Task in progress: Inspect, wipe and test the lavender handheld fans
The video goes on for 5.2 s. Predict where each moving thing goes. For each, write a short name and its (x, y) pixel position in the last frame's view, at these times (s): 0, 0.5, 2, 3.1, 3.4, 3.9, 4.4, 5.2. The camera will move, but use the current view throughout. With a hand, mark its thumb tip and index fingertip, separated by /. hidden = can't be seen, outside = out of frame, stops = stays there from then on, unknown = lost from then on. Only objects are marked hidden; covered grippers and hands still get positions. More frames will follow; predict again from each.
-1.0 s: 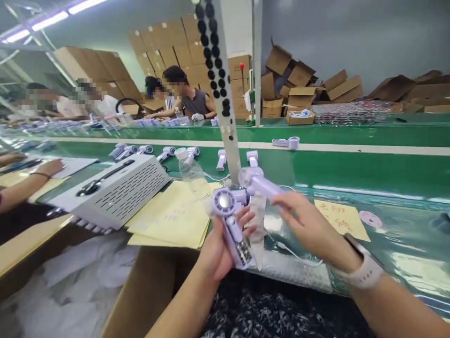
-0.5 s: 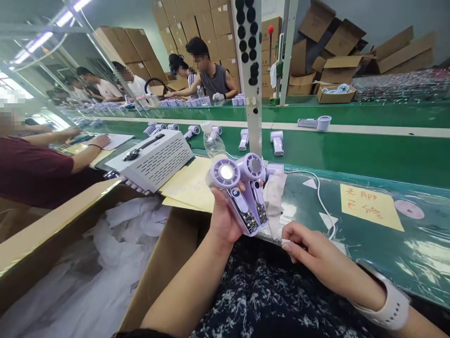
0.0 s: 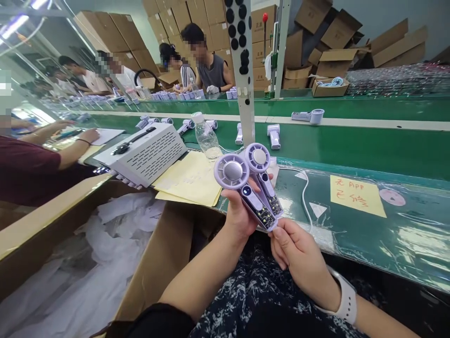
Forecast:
lavender handheld fan: (245, 191) (231, 195) (244, 206) (249, 214) (250, 210) (249, 209) (251, 206) (255, 218)
lavender handheld fan: (264, 178) (252, 182) (292, 207) (293, 215) (291, 209) (293, 210) (296, 212) (296, 220)
white charging cable: (304, 200) (308, 196) (342, 207) stops
left hand: (221, 189)/(257, 193) (206, 190)/(244, 199) (259, 224)/(255, 201) (257, 220)/(259, 211) (259, 218)/(261, 210) (259, 216)/(259, 210) (253, 204)/(254, 206) (266, 217)/(267, 213)
right hand: (274, 222)/(271, 238) (271, 224)/(272, 242) (290, 218)/(283, 201) (290, 221)/(281, 210) (289, 217)/(283, 204) (290, 214)/(284, 208) (305, 203)/(286, 208) (300, 207)/(287, 214)

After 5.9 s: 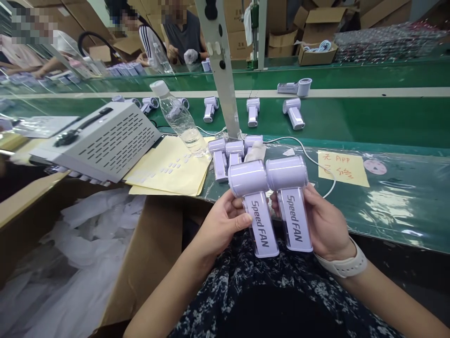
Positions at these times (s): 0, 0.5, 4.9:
lavender handheld fan: (253, 111) (253, 111) (277, 115)
right hand: (299, 183)/(287, 176) (287, 186)/(277, 185) (282, 124)/(285, 127)

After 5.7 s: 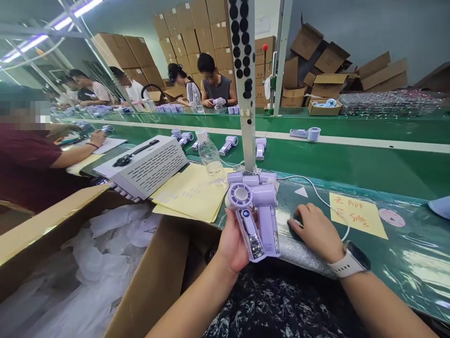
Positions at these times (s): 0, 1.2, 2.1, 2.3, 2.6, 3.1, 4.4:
lavender handheld fan: (245, 217) (244, 214) (242, 227) (245, 230) (244, 231) (262, 240) (254, 233)
lavender handheld fan: (266, 216) (256, 199) (256, 205) (257, 207) (256, 209) (288, 216) (293, 234)
white charging cable: (347, 228) (304, 219) (305, 219) (305, 219) (304, 221) (352, 230) (352, 230)
left hand: (231, 206)/(256, 208) (226, 216)/(253, 216) (218, 231)/(254, 227) (219, 233)/(256, 228) (220, 237)/(256, 232) (247, 246)/(269, 239) (270, 252)/(263, 230)
right hand: (291, 217)/(294, 221) (265, 246)/(265, 264) (272, 243)/(279, 266) (272, 242)/(278, 265) (270, 243)/(273, 264) (282, 233)/(273, 215) (290, 248)/(280, 232)

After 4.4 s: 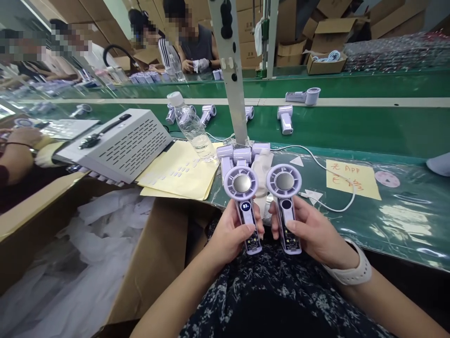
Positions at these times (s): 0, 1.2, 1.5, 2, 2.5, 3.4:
lavender handheld fan: (245, 207) (243, 205) (246, 207) (244, 206) (242, 204) (256, 212)
left hand: (261, 225)/(255, 203) (255, 213)/(252, 202) (256, 216)/(254, 204) (255, 214)/(253, 204) (239, 199)/(246, 198) (258, 220)/(259, 202)
right hand: (283, 219)/(272, 203) (282, 213)/(273, 209) (283, 211)/(273, 206) (285, 212)/(274, 207) (289, 222)/(276, 207) (300, 197)/(281, 200)

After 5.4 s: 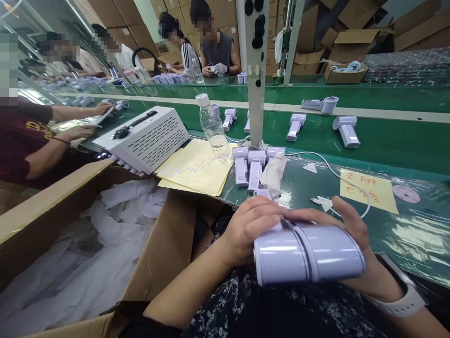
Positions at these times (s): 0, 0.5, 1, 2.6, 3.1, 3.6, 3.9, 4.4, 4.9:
lavender handheld fan: (280, 249) (252, 198) (215, 214) hidden hidden hidden hidden hidden hidden
lavender handheld fan: hidden (377, 201) outside hidden hidden hidden hidden hidden hidden
lavender handheld fan: (296, 126) (296, 126) (296, 126) (296, 126) (289, 143) (259, 194) (249, 191) (255, 198) (254, 198)
lavender handheld fan: (346, 131) (346, 131) (346, 131) (348, 122) (304, 122) (285, 181) (276, 179) (282, 182) (284, 182)
white charging cable: (368, 203) (368, 203) (368, 203) (368, 203) (368, 203) (368, 203) (368, 203) (379, 209) (388, 207)
left hand: (276, 246)/(265, 229) (248, 192)/(224, 171) (198, 212)/(186, 160) unknown

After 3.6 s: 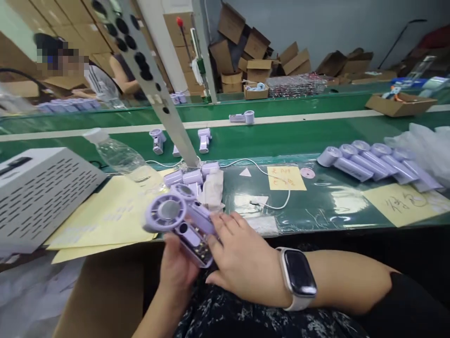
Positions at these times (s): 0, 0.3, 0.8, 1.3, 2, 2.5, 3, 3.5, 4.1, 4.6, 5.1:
lavender handheld fan: (180, 228) (165, 232) (167, 238) (160, 243) (116, 251) (114, 259) (102, 287) (74, 273) (130, 291) (145, 297) (182, 286)
lavender handheld fan: (195, 208) (179, 210) (188, 212) (180, 215) (155, 218) (149, 227) (147, 236) (121, 235) (171, 271) (184, 275) (205, 284)
white charging cable: (288, 197) (288, 197) (285, 198) (277, 200) (234, 208) (230, 214) (235, 210) (281, 205) (266, 204) stops
off-white wiping cloth: (213, 191) (213, 191) (213, 191) (213, 191) (213, 191) (213, 191) (213, 191) (213, 191) (208, 215) (218, 220) (210, 229)
left hand: (164, 233)/(188, 221) (136, 239)/(172, 227) (134, 256)/(180, 230) (122, 265)/(176, 236) (92, 253)/(169, 230) (89, 259)/(165, 238) (86, 300)/(172, 250) (52, 282)/(143, 246) (134, 271)/(196, 273) (145, 274)/(201, 279) (180, 244)/(235, 261)
right hand: (202, 276)/(208, 230) (213, 251)/(219, 247) (243, 214)/(242, 215) (217, 230)/(216, 227) (196, 266)/(213, 279) (204, 270)/(207, 284) (209, 250)/(222, 269) (236, 215)/(238, 219) (196, 224)/(194, 203) (199, 211)/(200, 217) (196, 244)/(177, 228)

